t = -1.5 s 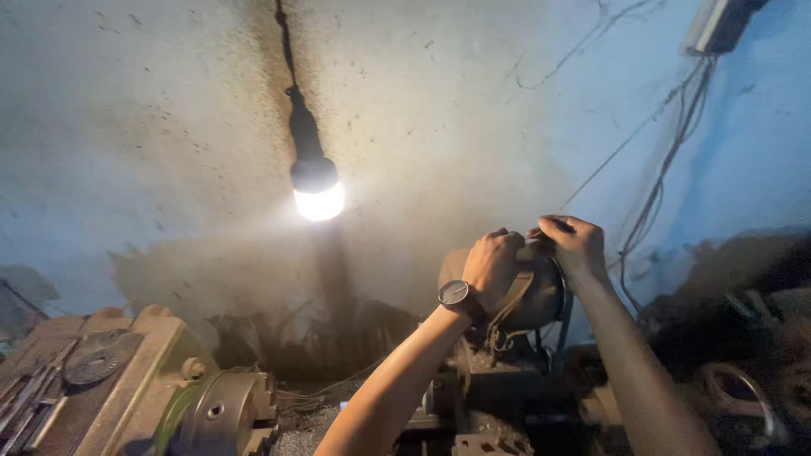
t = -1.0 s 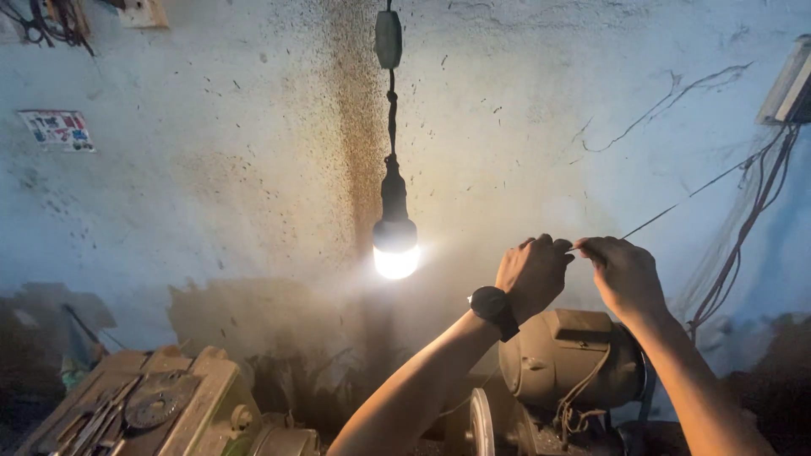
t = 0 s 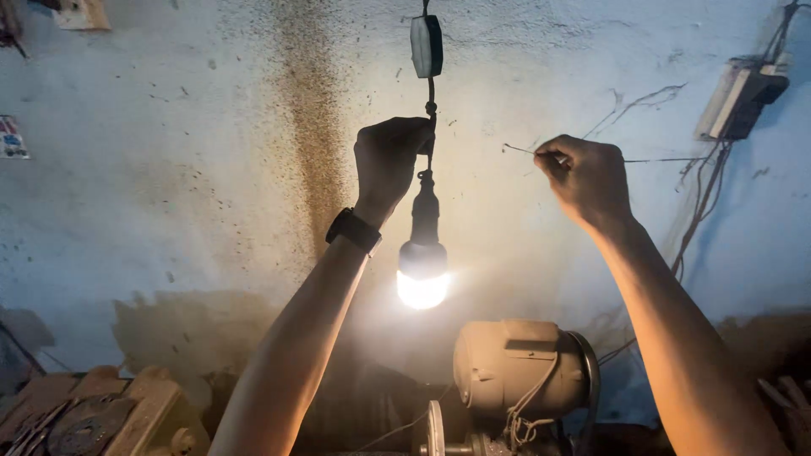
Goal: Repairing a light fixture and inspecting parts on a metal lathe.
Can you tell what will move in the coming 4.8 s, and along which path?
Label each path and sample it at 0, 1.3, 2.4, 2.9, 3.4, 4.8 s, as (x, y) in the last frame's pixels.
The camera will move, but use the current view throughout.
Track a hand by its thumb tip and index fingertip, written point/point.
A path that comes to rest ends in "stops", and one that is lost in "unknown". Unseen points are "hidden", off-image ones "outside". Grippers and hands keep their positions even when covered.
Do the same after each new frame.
light bulb with black socket and cord: (423, 256) (542, 234) (557, 238) (544, 232) (527, 228) (525, 222)
thin tie wire: (630, 161) (669, 143) (697, 152) (686, 157) (679, 156) (647, 142)
left hand: (425, 127)/(429, 135) (558, 95)/(556, 96) (576, 123)/(576, 129) (562, 114)/(562, 126) (554, 116)/(550, 132) (554, 119)/(554, 122)
right hand: (536, 158)/(538, 152) (572, 118)/(582, 97) (594, 118)/(595, 120) (586, 116)/(602, 124) (599, 125)/(592, 135) (561, 113)/(577, 105)

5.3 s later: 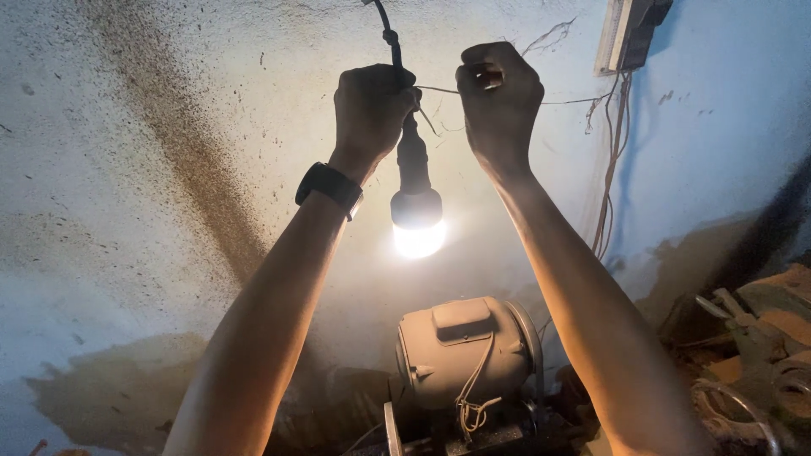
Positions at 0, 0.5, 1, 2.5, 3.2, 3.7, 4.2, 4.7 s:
light bulb with black socket and cord: (416, 206) (416, 207) (422, 204) (438, 197) (431, 200) (443, 199) (454, 200) (441, 199)
thin tie wire: (545, 103) (528, 106) (521, 106) (550, 116) (567, 97) stops
left hand: (413, 91)/(416, 88) (414, 89)/(415, 82) (423, 82)/(421, 84) (437, 73)/(441, 70) (431, 79)/(437, 68) (434, 79)/(443, 70) (436, 80)/(441, 62) (435, 83)/(441, 70)
right hand: (464, 68)/(467, 57) (436, 113)/(435, 115) (427, 75)/(444, 67) (456, 74)/(444, 75) (447, 86)/(443, 90) (452, 86)/(445, 85) (457, 76)/(448, 84) (459, 69)/(447, 79)

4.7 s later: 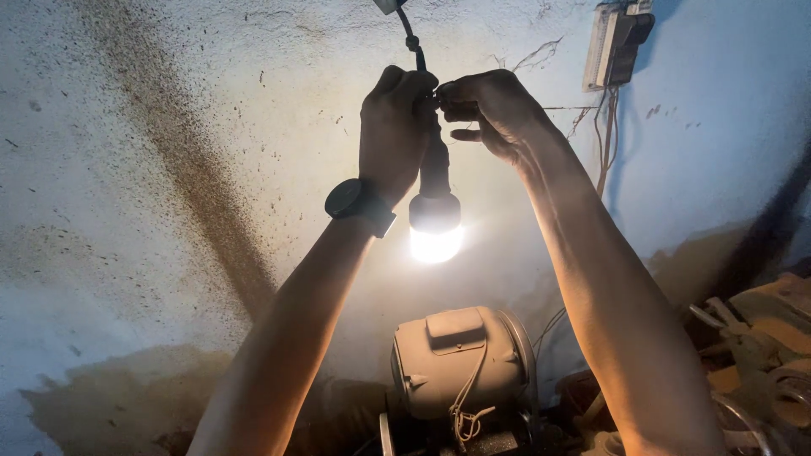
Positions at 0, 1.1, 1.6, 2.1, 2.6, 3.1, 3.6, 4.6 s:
light bulb with black socket and cord: (435, 210) (448, 214) (415, 222) (354, 210) (354, 210) (354, 210) hidden hidden
thin tie wire: (550, 109) (543, 108) (527, 100) (510, 107) (454, 115) hidden hidden hidden
left hand: (425, 101)/(431, 90) (424, 99)/(426, 103) (396, 96)/(394, 106) (368, 117)/(359, 121) (307, 140)/(319, 136) outside/(294, 455) outside outside
right hand: (449, 88)/(438, 98) (440, 95)/(433, 101) (443, 94)/(437, 95) (433, 100)/(426, 103) (440, 125)/(439, 124) (500, 187)/(498, 182) outside outside

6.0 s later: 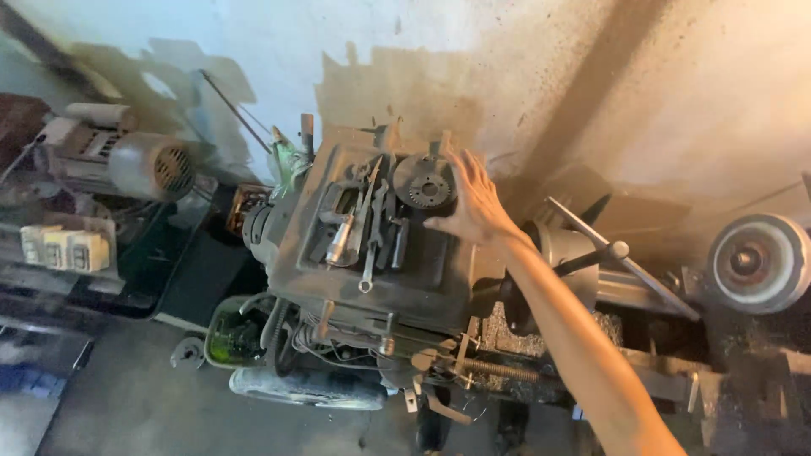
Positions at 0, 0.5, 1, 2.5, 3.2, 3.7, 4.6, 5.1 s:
metal disc with gear: (426, 184) (414, 183) (432, 252) outside outside outside hidden hidden
right hand: (429, 224)/(452, 151) (412, 216)/(423, 151) (434, 297)/(448, 214) outside outside outside unknown

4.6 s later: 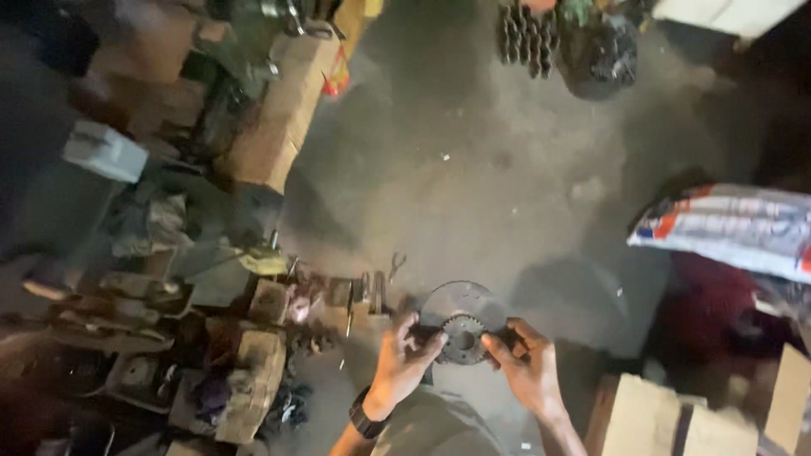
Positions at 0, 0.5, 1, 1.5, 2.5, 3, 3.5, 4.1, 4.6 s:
metal disc with gear: (461, 322) (418, 112) outside outside outside outside outside hidden hidden
left hand: (442, 334)/(426, 331) (399, 110)/(388, 109) outside outside outside unknown
right hand: (488, 339)/(489, 333) (440, 116)/(446, 113) outside outside outside outside outside outside/(285, 13) (317, 227)/(350, 251)

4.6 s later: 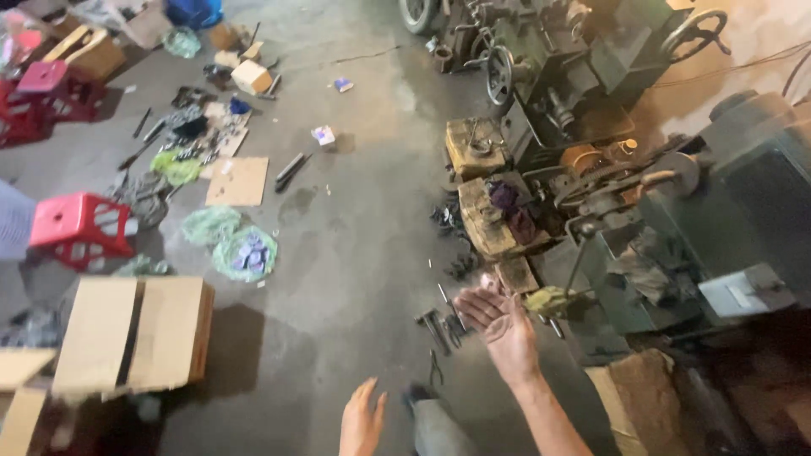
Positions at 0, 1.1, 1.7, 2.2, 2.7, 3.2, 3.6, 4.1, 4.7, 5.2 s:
left hand: (386, 394)/(377, 378) (340, 27)/(341, 30) outside outside outside outside outside outside outside outside
right hand: (515, 294)/(477, 292) outside outside outside outside outside outside outside outside outside

